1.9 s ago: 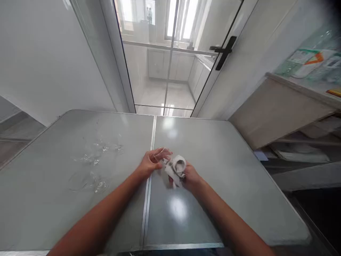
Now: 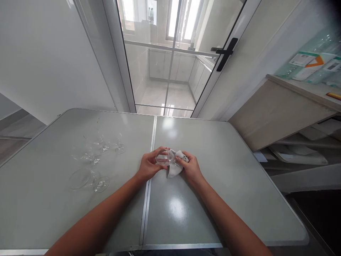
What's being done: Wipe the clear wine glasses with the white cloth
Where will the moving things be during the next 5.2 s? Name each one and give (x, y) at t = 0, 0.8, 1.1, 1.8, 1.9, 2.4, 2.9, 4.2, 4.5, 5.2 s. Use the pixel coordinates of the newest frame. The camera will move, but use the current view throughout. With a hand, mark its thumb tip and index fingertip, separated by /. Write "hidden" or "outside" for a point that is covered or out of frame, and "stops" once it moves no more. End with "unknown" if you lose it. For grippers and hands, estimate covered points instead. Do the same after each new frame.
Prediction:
white cloth: (177, 164) (174, 171) (174, 171) (176, 166) (179, 161) (190, 153) (195, 151) (180, 163) (188, 156) (179, 159)
clear wine glass: (166, 158) (167, 156) (167, 154) (176, 148) (181, 144) (196, 140) (204, 138) (211, 141) stops
clear wine glass: (116, 143) (116, 143) (116, 143) (116, 143) (116, 143) (118, 141) (120, 139) (160, 154) (163, 157) (169, 163)
left hand: (168, 167)/(167, 150) (169, 166)/(167, 147) (169, 163)/(166, 145) (157, 154)/(154, 145) (149, 151)/(147, 144) (130, 141)/(126, 129) (130, 140)/(116, 128) (162, 157)/(166, 148) (163, 158)/(168, 149) (164, 163)/(173, 157)
right hand: (176, 157)/(175, 155) (176, 174)/(165, 164) (176, 173)/(164, 163) (178, 169)/(169, 154) (182, 166)/(173, 151) (192, 156)/(188, 145) (196, 154)/(194, 144) (185, 153)/(185, 159) (191, 150)/(194, 152) unknown

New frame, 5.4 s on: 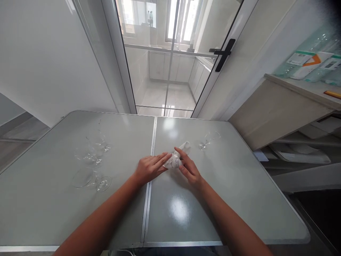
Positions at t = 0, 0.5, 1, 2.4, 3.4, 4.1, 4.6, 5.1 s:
white cloth: (175, 159) (175, 156) (174, 152) (178, 158) (178, 157) (186, 149) (176, 165) (177, 163)
left hand: (167, 166)/(171, 155) (168, 166)/(170, 154) (169, 167)/(168, 153) (170, 166)/(169, 152) (169, 168)/(167, 156) (167, 164)/(161, 163) (170, 172)/(164, 173) (171, 172)/(165, 171)
right hand: (179, 166)/(175, 149) (180, 159)/(176, 145) (179, 161)/(173, 150) (185, 155)/(179, 145) (186, 156)/(180, 149) (185, 162)/(182, 158) (177, 161)/(172, 161) (180, 159)/(173, 161)

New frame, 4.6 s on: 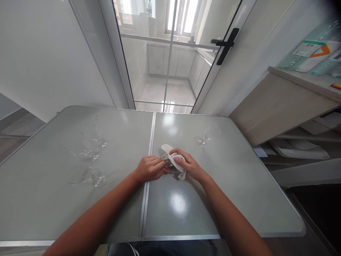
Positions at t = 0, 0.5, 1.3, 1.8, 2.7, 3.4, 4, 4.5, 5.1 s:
white cloth: (175, 161) (175, 159) (177, 165) (177, 155) (168, 155) (180, 153) (171, 158) (170, 163) (171, 167)
clear wine glass: (170, 163) (171, 162) (172, 162) (168, 155) (166, 159) (173, 154) (166, 146) (161, 151) (161, 154)
left hand: (168, 168)/(163, 169) (169, 168)/(163, 167) (169, 166)/(159, 167) (164, 157)/(156, 160) (158, 162)/(161, 160) (167, 162)/(167, 157) (166, 156)/(161, 160) (159, 157)/(162, 141) (159, 163)/(164, 145)
right hand: (176, 157)/(171, 157) (179, 155)/(171, 157) (180, 150)/(172, 160) (179, 149)/(176, 148) (173, 164)/(160, 159) (186, 147)/(178, 145) (167, 161)/(164, 158) (167, 164)/(165, 163) (167, 166)/(165, 166)

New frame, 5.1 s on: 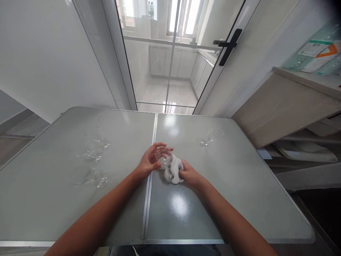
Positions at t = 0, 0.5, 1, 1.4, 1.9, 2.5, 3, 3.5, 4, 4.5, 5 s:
white cloth: (174, 169) (172, 165) (171, 161) (169, 170) (183, 151) (181, 155) (178, 155) (176, 168) (170, 170) stops
clear wine glass: (163, 156) (163, 155) (158, 151) (160, 153) (161, 152) (162, 153) (161, 154) (159, 150) (161, 153) (163, 153) (167, 150)
left hand: (161, 165)/(166, 146) (161, 163)/(165, 145) (161, 156)/(159, 141) (159, 161)/(164, 144) (164, 163)/(158, 143) (165, 164)/(159, 144) (164, 166)/(159, 146) (162, 161)/(156, 141) (164, 163)/(160, 142) (166, 160)/(164, 142) (167, 160)/(166, 142)
right hand: (169, 168)/(167, 167) (172, 162)/(170, 166) (171, 164)/(169, 162) (167, 172)/(166, 172) (182, 156)/(179, 153) (178, 157)/(179, 157) (176, 156)/(176, 155) (176, 168)/(170, 158) (173, 173)/(163, 157) (173, 174)/(163, 159) (174, 175)/(161, 160)

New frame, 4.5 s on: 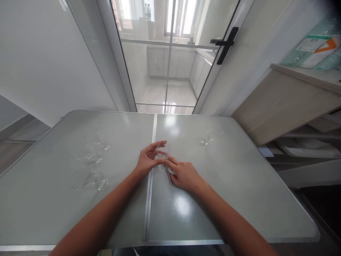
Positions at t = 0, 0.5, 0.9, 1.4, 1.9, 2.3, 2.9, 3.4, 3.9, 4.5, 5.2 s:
white cloth: (170, 172) (170, 173) (182, 163) (189, 155) (190, 154) (190, 157) (172, 169) (91, 199) (168, 162) (185, 147) (174, 156)
clear wine glass: (163, 154) (166, 151) (184, 143) (196, 135) stops
clear wine glass: (91, 180) (91, 180) (91, 180) (91, 180) (91, 180) (91, 180) (91, 180) (85, 180) (145, 160) (168, 148) (169, 154)
left hand: (166, 161)/(163, 142) (167, 161)/(165, 142) (161, 157)/(158, 136) (162, 154)/(161, 140) (162, 154)/(161, 142) (162, 153)/(161, 146) (155, 147)/(148, 156) (154, 147)/(146, 156) unknown
right hand: (174, 174)/(163, 160) (174, 176)/(161, 161) (184, 164)/(178, 148) (191, 154)/(188, 141) (192, 154)/(190, 140) (193, 155)/(189, 142) (174, 168)/(164, 158) (89, 195)/(85, 182) (158, 153)/(157, 154) (189, 141)/(182, 136) (172, 164)/(169, 143)

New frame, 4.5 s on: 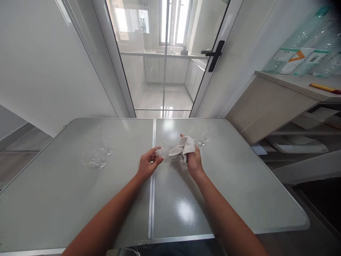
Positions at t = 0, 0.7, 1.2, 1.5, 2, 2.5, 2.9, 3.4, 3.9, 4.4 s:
white cloth: (184, 149) (174, 157) (174, 154) (173, 156) (173, 153) (173, 154) (174, 153) (173, 157) stops
clear wine glass: (168, 150) (169, 156) stops
left hand: (163, 158)/(161, 149) (167, 166)/(164, 153) (168, 167)/(168, 158) (167, 167)/(169, 158) (167, 163)/(167, 152) stops
right hand: (187, 142)/(181, 138) (173, 164)/(169, 145) (175, 156)/(173, 144) (171, 160)/(171, 150) (172, 157)/(174, 144) (171, 157)/(174, 144) (171, 159)/(174, 151) (170, 161)/(171, 152) stops

